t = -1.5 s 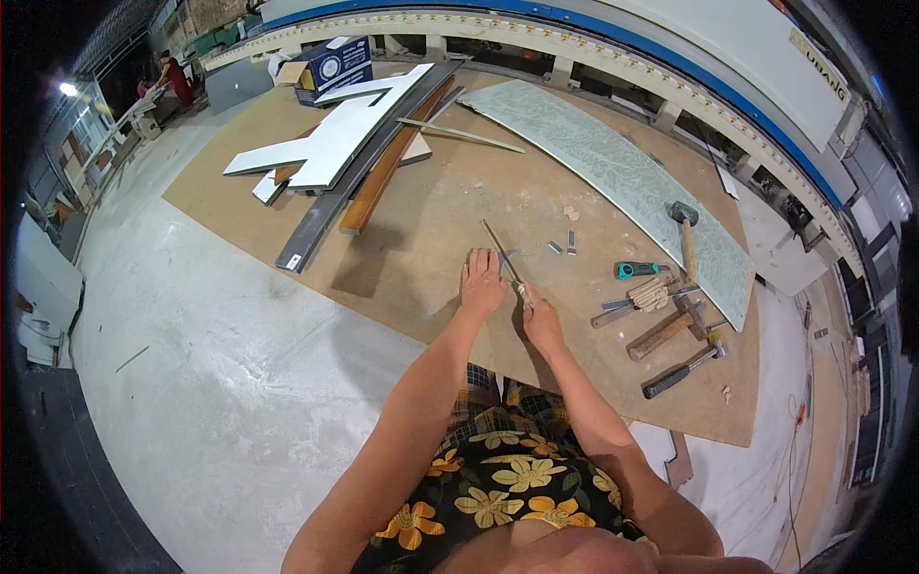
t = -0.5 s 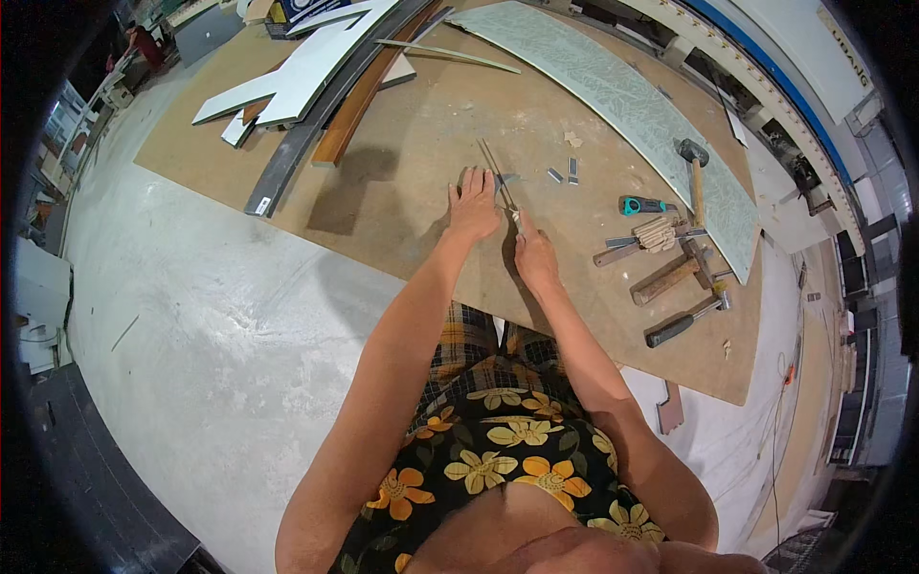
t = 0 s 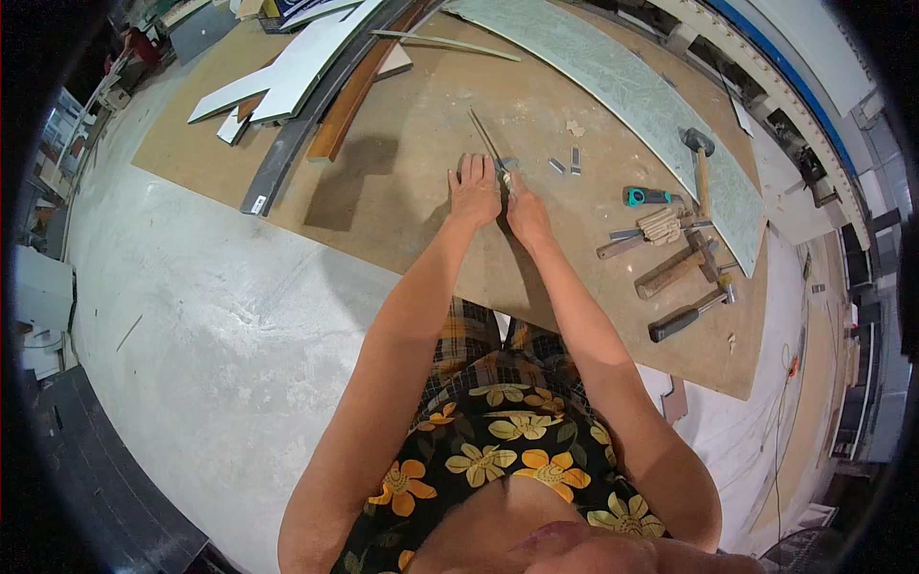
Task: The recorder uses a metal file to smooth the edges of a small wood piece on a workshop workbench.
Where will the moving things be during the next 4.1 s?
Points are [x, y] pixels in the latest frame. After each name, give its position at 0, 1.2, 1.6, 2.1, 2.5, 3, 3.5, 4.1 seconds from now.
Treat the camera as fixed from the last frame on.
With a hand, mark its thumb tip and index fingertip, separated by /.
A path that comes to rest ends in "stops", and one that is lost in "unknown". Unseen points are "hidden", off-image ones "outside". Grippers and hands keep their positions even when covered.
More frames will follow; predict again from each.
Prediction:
long metal file with pale handle: [492, 151] [489, 144] [519, 212] [494, 156] [507, 188] [495, 157] [515, 203] [489, 149]
right hand: [512, 198]/[515, 174] [507, 189]/[510, 166] [538, 261]/[540, 233] [514, 202]/[517, 181] [530, 239]/[531, 214] [514, 204]/[515, 178] [537, 254]/[539, 227] [513, 193]/[513, 173]

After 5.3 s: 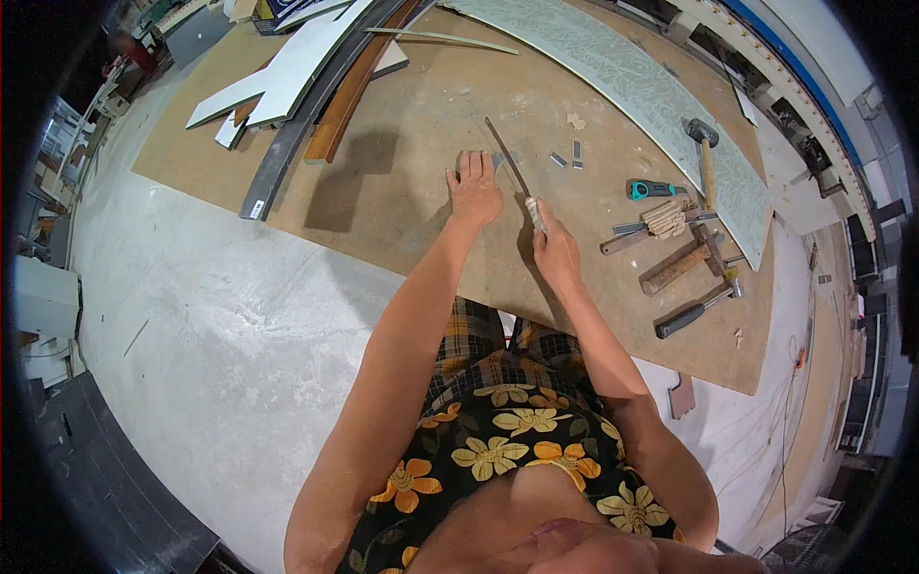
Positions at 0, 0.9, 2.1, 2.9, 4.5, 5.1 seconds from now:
long metal file with pale handle: [517, 174] [491, 147] [511, 187] [491, 141] [513, 182] [512, 187]
right hand: [540, 232]/[543, 202] [513, 202]/[516, 176] [533, 247]/[533, 215] [516, 193]/[515, 167] [538, 242]/[536, 214] [538, 245]/[535, 216]

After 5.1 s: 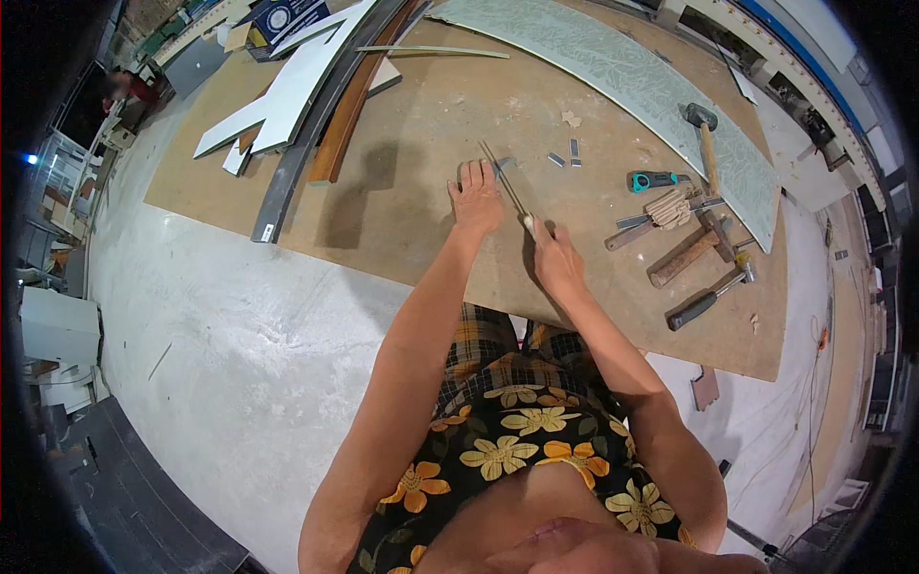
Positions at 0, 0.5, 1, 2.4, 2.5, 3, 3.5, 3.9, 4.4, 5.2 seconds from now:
long metal file with pale handle: [511, 191] [495, 159] [510, 192] [484, 146] [485, 146] [502, 159] [495, 155] [515, 189] [535, 208] [494, 152]
small gray L-shaped wood piece: [498, 166] [501, 166] [497, 166] [502, 163] [504, 165] [515, 183] [512, 185] [507, 182] [512, 176] [514, 174]
left hand: [497, 193]/[482, 161] [497, 194]/[481, 160] [495, 194]/[481, 161] [495, 195]/[482, 161] [495, 196]/[482, 163] [505, 202]/[492, 165] stops
right hand: [542, 246]/[537, 218] [526, 208]/[521, 187] [544, 247]/[540, 218] [513, 187]/[510, 168] [514, 190]/[510, 168] [521, 212]/[524, 188] [514, 210]/[523, 181] [551, 250]/[544, 219] [567, 268]/[564, 238] [522, 200]/[520, 177]

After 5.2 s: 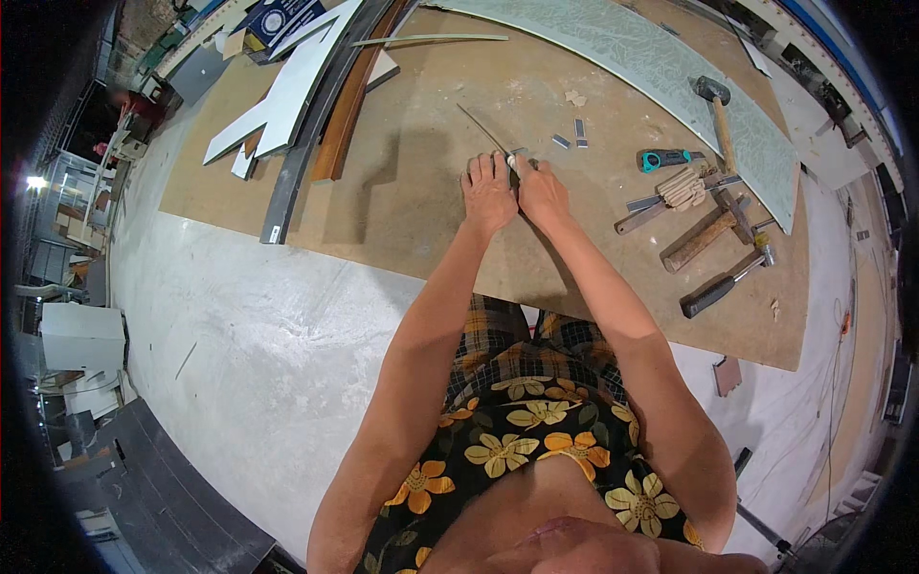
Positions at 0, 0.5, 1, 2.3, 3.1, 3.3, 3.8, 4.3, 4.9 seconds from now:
long metal file with pale handle: [492, 139] [546, 205] [494, 141] [531, 182] [498, 145] [528, 190] [544, 207] [533, 180] [507, 160]
right hand: [525, 186]/[521, 162] [582, 264]/[578, 233] [527, 185]/[522, 163] [567, 241]/[561, 210] [534, 197]/[528, 171] [563, 244]/[558, 216] [578, 267]/[573, 234] [571, 242]/[566, 209] [541, 210]/[537, 183]

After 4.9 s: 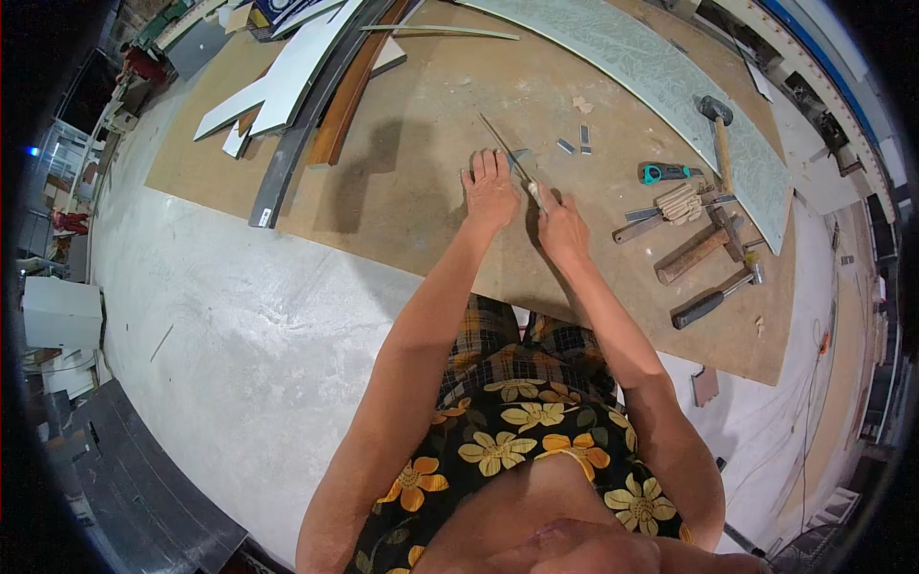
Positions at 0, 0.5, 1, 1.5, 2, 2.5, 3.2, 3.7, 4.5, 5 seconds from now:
long metal file with pale handle: [514, 159] [529, 186] [510, 148] [499, 118] [530, 172] [538, 163] [539, 177] [499, 114] [504, 127] [529, 173]
small gray L-shaped wood piece: [515, 159] [515, 159] [506, 140] [507, 136] [508, 136] [507, 130] [504, 142] stops
left hand: [511, 188]/[496, 153] [512, 185]/[495, 151] [501, 163]/[490, 133] [500, 161]/[490, 125] [502, 158]/[492, 127] [494, 150]/[492, 125] [492, 158]/[499, 132] stops
right hand: [544, 213]/[542, 186] [560, 245]/[556, 216] [544, 198]/[541, 172] [528, 159]/[524, 141] [560, 228]/[557, 200] [564, 220]/[563, 189] [571, 232]/[566, 202] [530, 159]/[523, 137] [537, 176]/[533, 151] [560, 226]/[557, 198]

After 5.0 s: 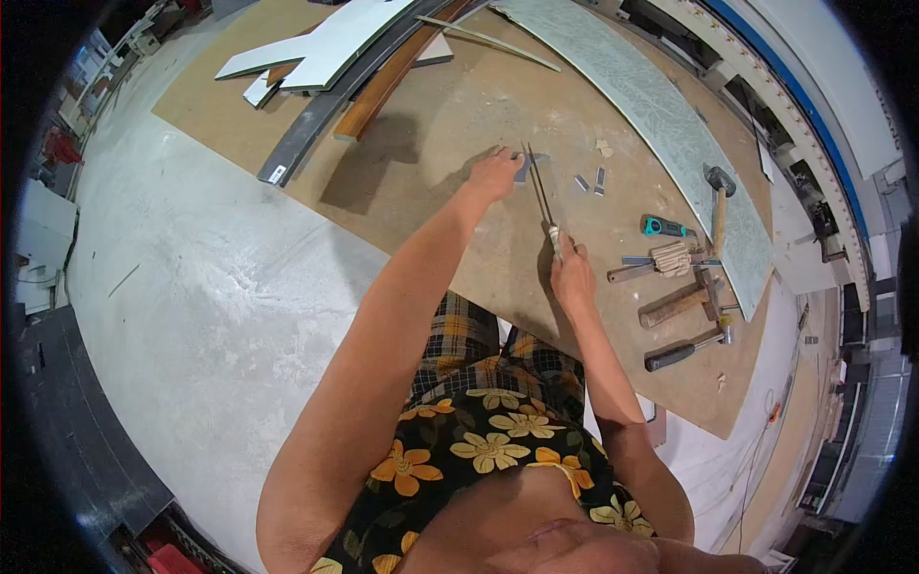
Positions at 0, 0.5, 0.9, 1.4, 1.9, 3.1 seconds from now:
long metal file with pale handle: [544, 199] [530, 139] [545, 157] [551, 158] [554, 192] [549, 179]
small gray L-shaped wood piece: [524, 168] [529, 170] [536, 190] stops
left hand: [510, 175]/[522, 158] [511, 184]/[525, 157] [519, 199]/[539, 176] [528, 206]/[541, 177] stops
right hand: [561, 256]/[564, 229] [544, 185]/[546, 163] [554, 211]/[559, 186] [561, 212]/[563, 194] [563, 246]/[567, 224] [568, 238]/[569, 213]

